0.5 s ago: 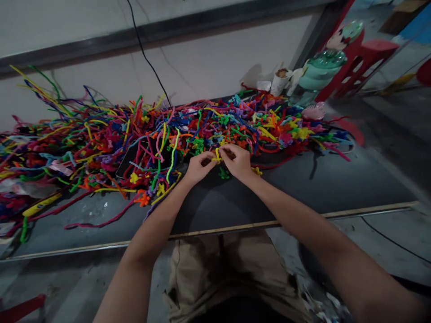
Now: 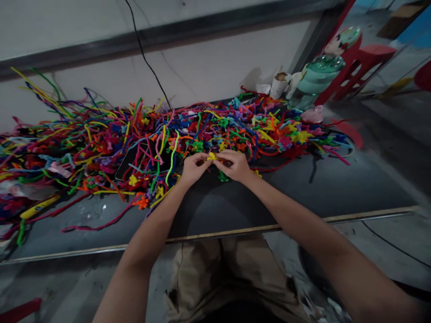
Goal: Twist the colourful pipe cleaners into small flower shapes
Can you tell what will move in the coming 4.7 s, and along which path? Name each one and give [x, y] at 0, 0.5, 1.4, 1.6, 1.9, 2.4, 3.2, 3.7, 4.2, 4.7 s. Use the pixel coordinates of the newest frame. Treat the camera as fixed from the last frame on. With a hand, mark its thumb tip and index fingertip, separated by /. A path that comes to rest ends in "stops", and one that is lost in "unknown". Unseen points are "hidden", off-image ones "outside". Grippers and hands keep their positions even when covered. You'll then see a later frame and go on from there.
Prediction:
yellow pipe cleaner flower: [211, 157] [216, 163] [218, 159] [216, 157] [216, 159] [212, 156] [209, 157] [217, 158] [213, 153] [217, 166]
right hand: [214, 160]/[210, 158] [215, 163]/[218, 167] [216, 160]/[214, 162] [216, 157]/[213, 157] [216, 159]/[215, 161] [212, 155]/[212, 158] [218, 154]/[212, 153] [215, 152]/[213, 154] [214, 154]/[214, 158] [214, 165]/[218, 170]

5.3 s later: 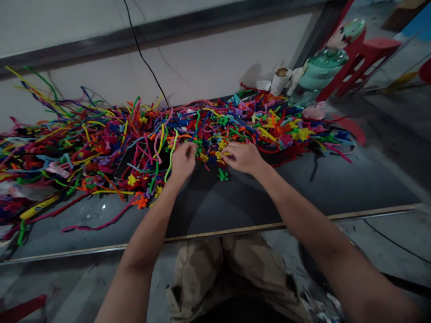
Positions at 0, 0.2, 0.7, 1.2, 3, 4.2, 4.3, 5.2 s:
left hand: [195, 150]/[196, 152] [171, 148]/[170, 145] [172, 145]/[147, 141] [175, 145]/[149, 140] [237, 188]/[247, 187] [217, 152]/[216, 153] [218, 153]/[216, 153] [223, 161]/[226, 154]
right hand: [222, 155]/[222, 158] [223, 152]/[222, 154] [220, 156]/[218, 157] [218, 158]/[218, 159] [217, 157]/[215, 158] [226, 143]/[223, 142] [225, 143]/[224, 144] [221, 146]/[219, 146]

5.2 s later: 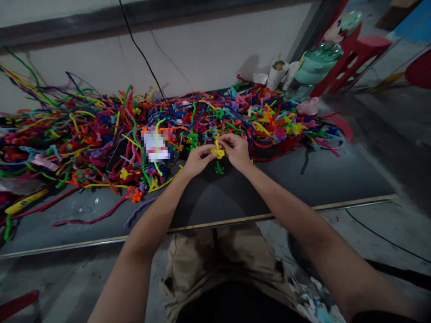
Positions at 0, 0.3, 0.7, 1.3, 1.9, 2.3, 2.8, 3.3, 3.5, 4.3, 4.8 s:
yellow pipe cleaner flower: [218, 151] [218, 150] [217, 145] [215, 147] [212, 146] [212, 145] [213, 147] [213, 145] [212, 147] [215, 144] [212, 150]
left hand: [219, 155]/[221, 148] [216, 154]/[218, 148] [214, 147]/[215, 146] [213, 146]/[211, 134] [209, 145]/[208, 143] [209, 145]/[209, 148] [171, 129]/[165, 129] unknown
right hand: [217, 139]/[215, 140] [214, 151]/[211, 149] [217, 140]/[212, 142] [214, 141]/[212, 148] [211, 145]/[208, 147] [209, 145]/[211, 148] [212, 149]/[212, 150] [213, 146]/[213, 148] [211, 148]/[212, 150] [213, 146]/[216, 149] [209, 150]/[210, 153]

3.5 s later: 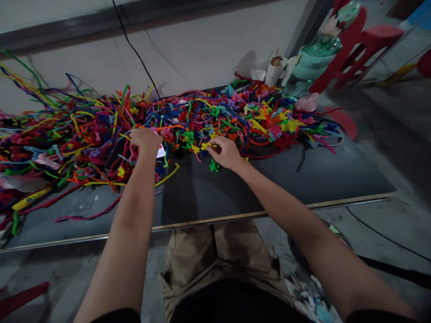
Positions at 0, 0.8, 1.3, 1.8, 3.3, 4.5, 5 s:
left hand: [162, 137]/[142, 133] [175, 127]/[181, 117] [198, 147]/[204, 144] [197, 150]/[205, 146] [198, 150]/[202, 149] [195, 142]/[196, 142] [196, 142]/[195, 138]
right hand: [206, 147]/[207, 149] [206, 146]/[211, 148] [203, 149]/[205, 152] [202, 153]/[207, 156] [201, 152]/[206, 154] [264, 155]/[236, 148] unknown

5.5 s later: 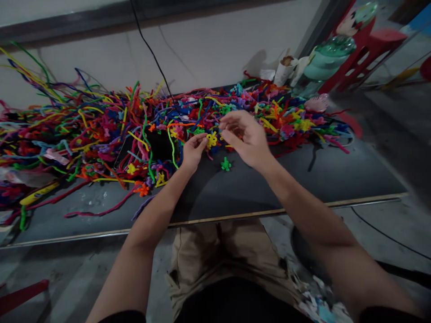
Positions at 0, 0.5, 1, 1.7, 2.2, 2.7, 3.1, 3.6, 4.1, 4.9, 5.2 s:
yellow pipe cleaner flower: [212, 139] [217, 145] [216, 146] [215, 144] [215, 144] [216, 144] [216, 150] [208, 142] [214, 146] [218, 153] [218, 155]
left hand: [209, 138]/[207, 136] [219, 147]/[216, 143] [218, 147]/[214, 146] [219, 144]/[218, 144] [220, 144]/[217, 145] [203, 132]/[224, 142] [200, 131]/[232, 144] [198, 132]/[217, 130] [214, 145]/[213, 147] [222, 151]/[218, 156] [223, 152]/[219, 156]

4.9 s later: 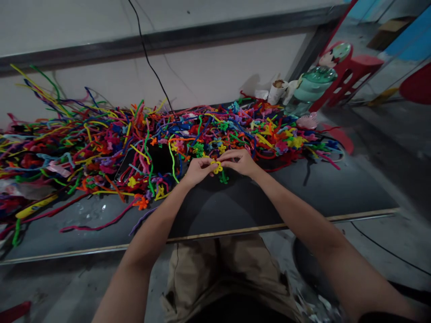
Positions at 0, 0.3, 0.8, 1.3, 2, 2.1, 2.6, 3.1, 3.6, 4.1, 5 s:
yellow pipe cleaner flower: [218, 167] [218, 169] [218, 173] [217, 163] [214, 161] [214, 160] [215, 158] [212, 156] [213, 158] [214, 155] [211, 157]
left hand: [222, 166]/[217, 170] [223, 167]/[219, 170] [224, 171]/[219, 172] [221, 163]/[217, 163] [218, 159]/[215, 161] [219, 159]/[215, 161] [218, 158]/[215, 161] stops
right hand: [219, 166]/[216, 164] [219, 167]/[218, 165] [218, 169]/[219, 169] [220, 162]/[218, 160] [219, 160]/[217, 162] [220, 160]/[217, 162] [218, 161]/[216, 159] [217, 160]/[216, 156] [217, 159]/[215, 161] [221, 155]/[218, 155] [216, 160]/[215, 162]

